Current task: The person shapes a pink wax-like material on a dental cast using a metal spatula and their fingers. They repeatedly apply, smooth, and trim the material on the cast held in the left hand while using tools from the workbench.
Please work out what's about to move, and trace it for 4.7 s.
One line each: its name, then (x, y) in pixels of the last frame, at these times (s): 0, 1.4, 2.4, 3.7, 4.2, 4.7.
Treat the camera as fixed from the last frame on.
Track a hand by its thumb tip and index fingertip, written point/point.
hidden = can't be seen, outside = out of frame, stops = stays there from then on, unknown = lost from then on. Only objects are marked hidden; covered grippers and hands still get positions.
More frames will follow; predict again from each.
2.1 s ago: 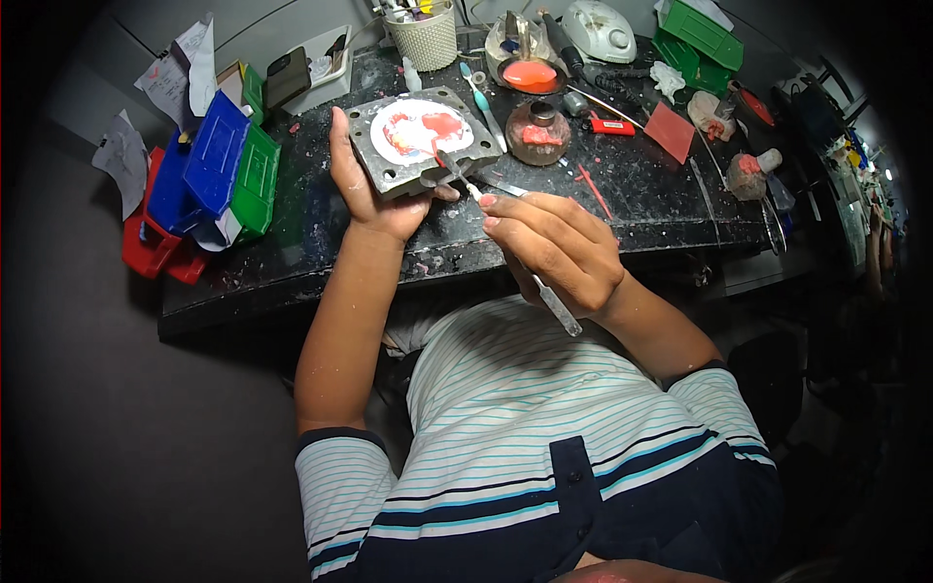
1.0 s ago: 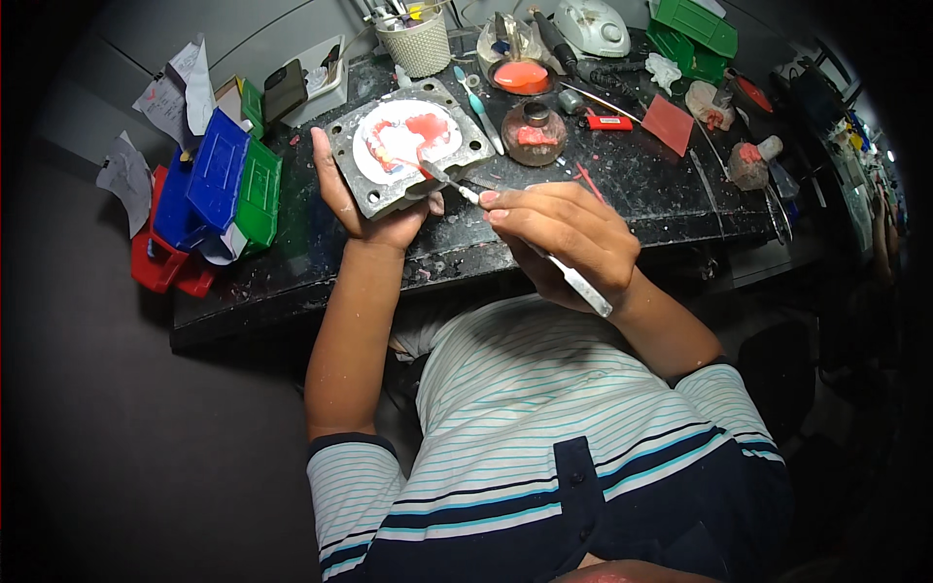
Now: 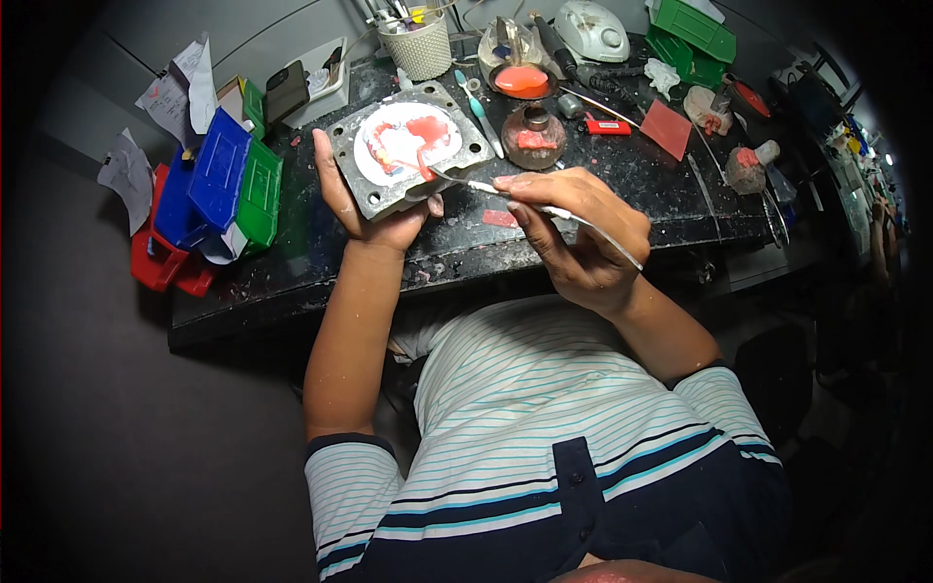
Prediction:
double-ended metal wax spatula: (538, 206) (621, 116) (547, 144) (551, 139) (616, 107) (638, 104)
left hand: (303, 138)/(399, 105) (314, 138)/(395, 109) (329, 130)/(412, 111) (331, 128)/(413, 108) (328, 135)/(419, 113) (310, 137)/(417, 108)
right hand: (517, 206)/(516, 184) (620, 117)/(616, 103) (540, 152)/(532, 135) (558, 144)/(549, 125) (635, 102)/(625, 97) (627, 98)/(618, 91)

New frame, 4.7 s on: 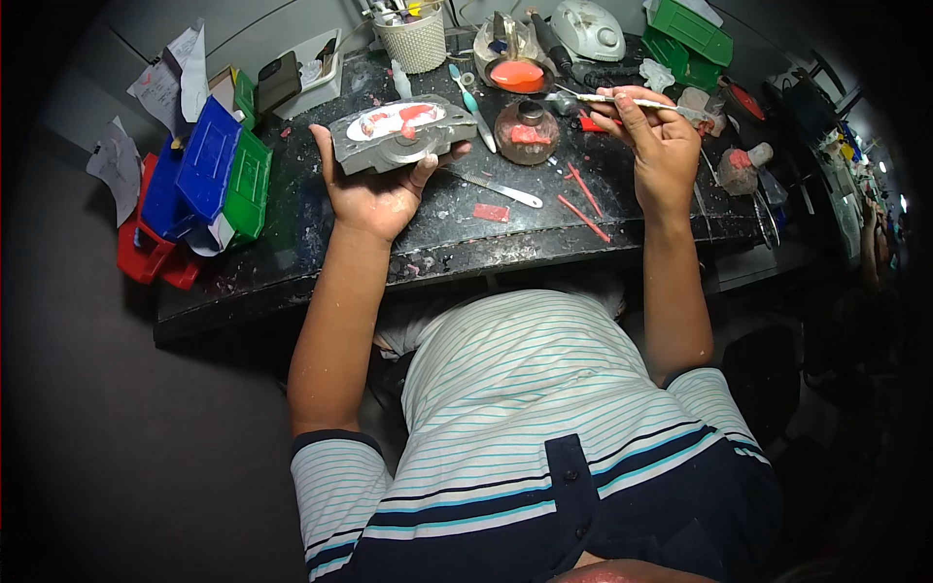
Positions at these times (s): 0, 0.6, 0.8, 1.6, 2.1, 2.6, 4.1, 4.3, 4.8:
metal flask with white dental cast and pink wax: (401, 131) (412, 132) (415, 133) (418, 135) (419, 133) (405, 130) (450, 175) stops
double-ended metal wax spatula: (634, 102) (591, 112) (555, 117) (545, 113) (547, 115) (630, 85) (534, 153) (533, 152) (616, 46)
left hand: (301, 127)/(411, 100) (311, 122)/(416, 104) (312, 123)/(416, 102) (312, 124)/(420, 103) (316, 121)/(423, 103) (301, 130)/(411, 100) (344, 109)/(457, 113) (339, 108)/(457, 109) (348, 109)/(452, 116)
right hand: (623, 96)/(615, 89) (601, 108)/(590, 98) (559, 115)/(543, 100) (542, 111)/(527, 100) (547, 112)/(532, 99) (614, 82)/(605, 70) (503, 180)/(503, 157) (505, 179)/(501, 156) (604, 44)/(593, 42)

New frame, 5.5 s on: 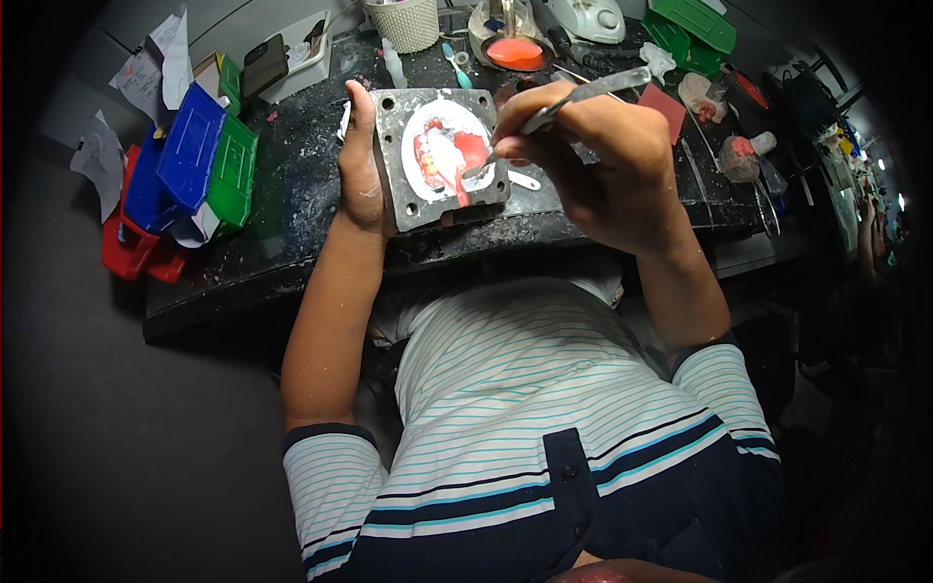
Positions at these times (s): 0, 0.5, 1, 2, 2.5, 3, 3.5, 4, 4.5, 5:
metal flask with white dental cast and pink wax: (442, 156) (441, 156) (441, 154) (392, 137) (377, 103) (375, 114) (389, 120) (392, 120) stops
double-ended metal wax spatula: (544, 115) (525, 132) (522, 132) (621, 53) (625, 40) (634, 37) (534, 64) (540, 61) (590, 41) (615, 40)
left hand: (336, 86)/(451, 91) (328, 90)/(446, 89) (325, 90)/(447, 91) (270, 128)/(379, 75) (279, 123)/(380, 62) (284, 109)/(378, 61) (302, 125)/(369, 74) (306, 125)/(368, 74) (327, 121)/(369, 75) (335, 112)/(376, 76)
right hand: (513, 145)/(511, 123) (501, 164)/(492, 139) (499, 162)/(492, 144) (597, 54)/(591, 52) (610, 42)/(604, 34) (614, 39)/(608, 26) (501, 74)/(512, 63) (508, 69)/(517, 57) (566, 49)/(560, 33) (597, 43)/(590, 35)

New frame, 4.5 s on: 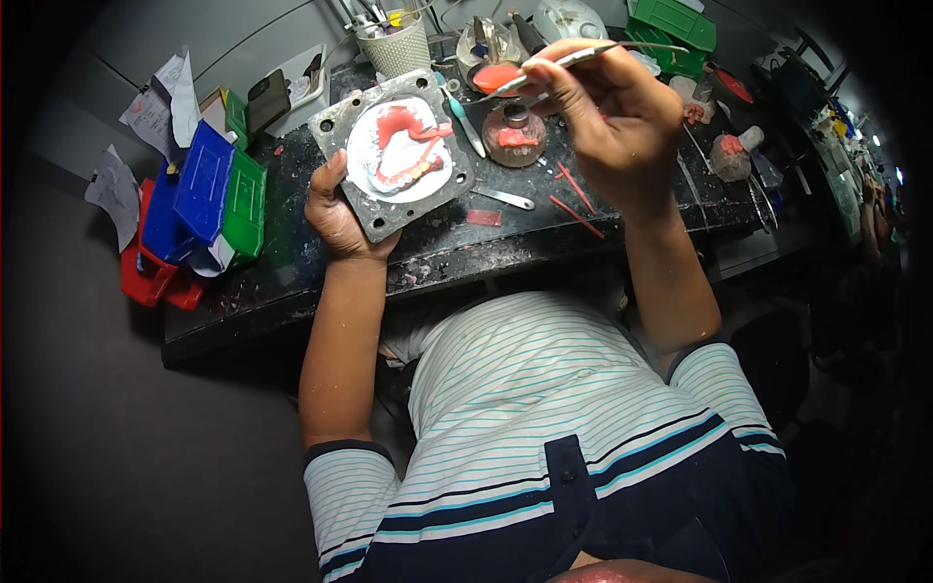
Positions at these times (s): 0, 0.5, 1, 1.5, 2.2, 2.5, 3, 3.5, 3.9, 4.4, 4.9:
double-ended metal wax spatula: (564, 63) (592, 57) (521, 90) (566, 81) (602, 67) (599, 65) (541, 100) (518, 113) (593, 62) (559, 86) (513, 118)
left hand: (331, 155)/(367, 109) (338, 147)/(374, 109) (343, 145)/(384, 110) (343, 142)/(382, 109) (356, 145)/(402, 113) (358, 146)/(403, 112) (361, 148)/(407, 116) (361, 141)/(409, 115) stops
right hand: (543, 73)/(536, 58) (575, 61)/(568, 54) (501, 102)/(500, 97) (548, 86)/(546, 81) (588, 66)/(580, 63) (584, 64)/(580, 62) (523, 106)/(526, 99) (494, 126)/(500, 117) (580, 61)/(574, 60) (542, 89)/(536, 82) (489, 130)/(494, 126)

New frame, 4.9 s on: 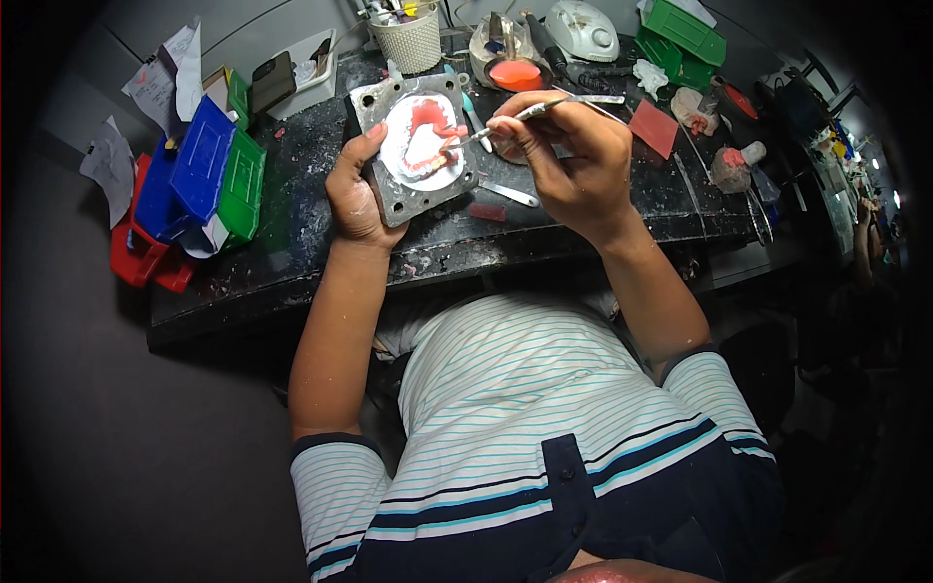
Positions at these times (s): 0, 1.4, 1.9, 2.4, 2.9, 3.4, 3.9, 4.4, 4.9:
double-ended metal wax spatula: (526, 114) (527, 110) (614, 94) (618, 98) (581, 146) (561, 152) (569, 143) (556, 128) (568, 140)
left hand: (372, 125)/(421, 105) (371, 126)/(425, 103) (350, 131)/(397, 100) (326, 137)/(381, 99) (330, 138)/(386, 101) (333, 136)/(386, 102) (331, 137)/(389, 101) (342, 140)/(393, 104) (347, 144)/(405, 104)
right hand: (502, 124)/(507, 119) (502, 122)/(513, 116) (614, 87)/(611, 82) (615, 93)/(610, 89) (562, 151)/(569, 139) (536, 155)/(549, 147) (548, 143)/(550, 139) (553, 128)/(542, 118) (558, 153)/(542, 130)

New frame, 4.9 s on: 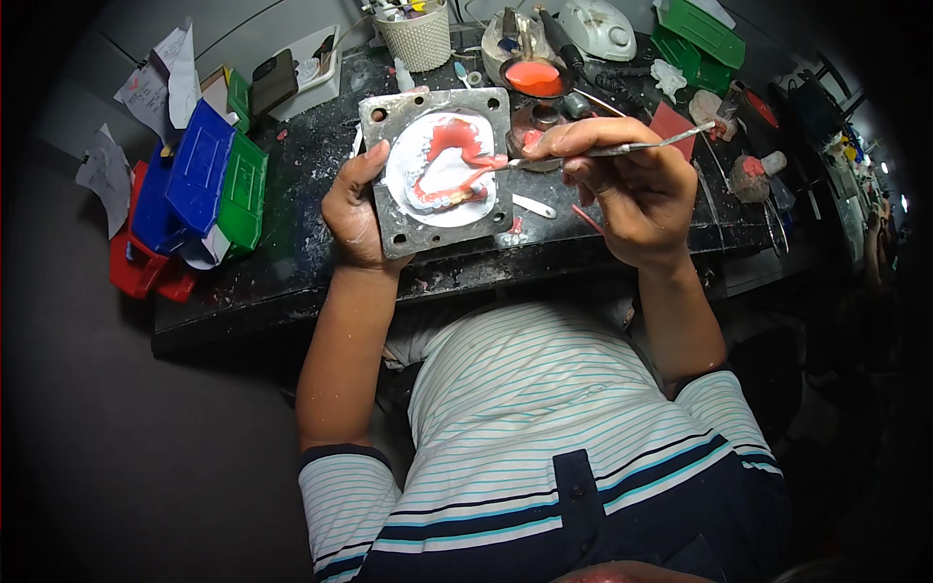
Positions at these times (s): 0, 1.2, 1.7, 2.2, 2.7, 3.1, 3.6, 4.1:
metal flask with white dental cast and pink wax: (437, 171) (427, 164) (417, 165) (417, 172) (418, 169) (416, 157) (421, 157) (429, 162)
double-ended metal wax spatula: (592, 153) (665, 107) (689, 108) (690, 116) (688, 117) (676, 113) (641, 112) (638, 114)
left hand: (353, 152)/(414, 108) (342, 146)/(402, 107) (328, 157)/(389, 105) (329, 167)/(392, 108) (326, 158)/(392, 104) (337, 138)/(387, 107) (344, 135)/(392, 107) (356, 130)/(407, 107)
right hand: (580, 165)/(565, 143) (672, 108)/(664, 94) (680, 102)/(677, 97) (679, 109)/(674, 105) (679, 110)/(675, 107) (687, 107)/(675, 101) (640, 108)/(634, 100) (646, 108)/(634, 104)

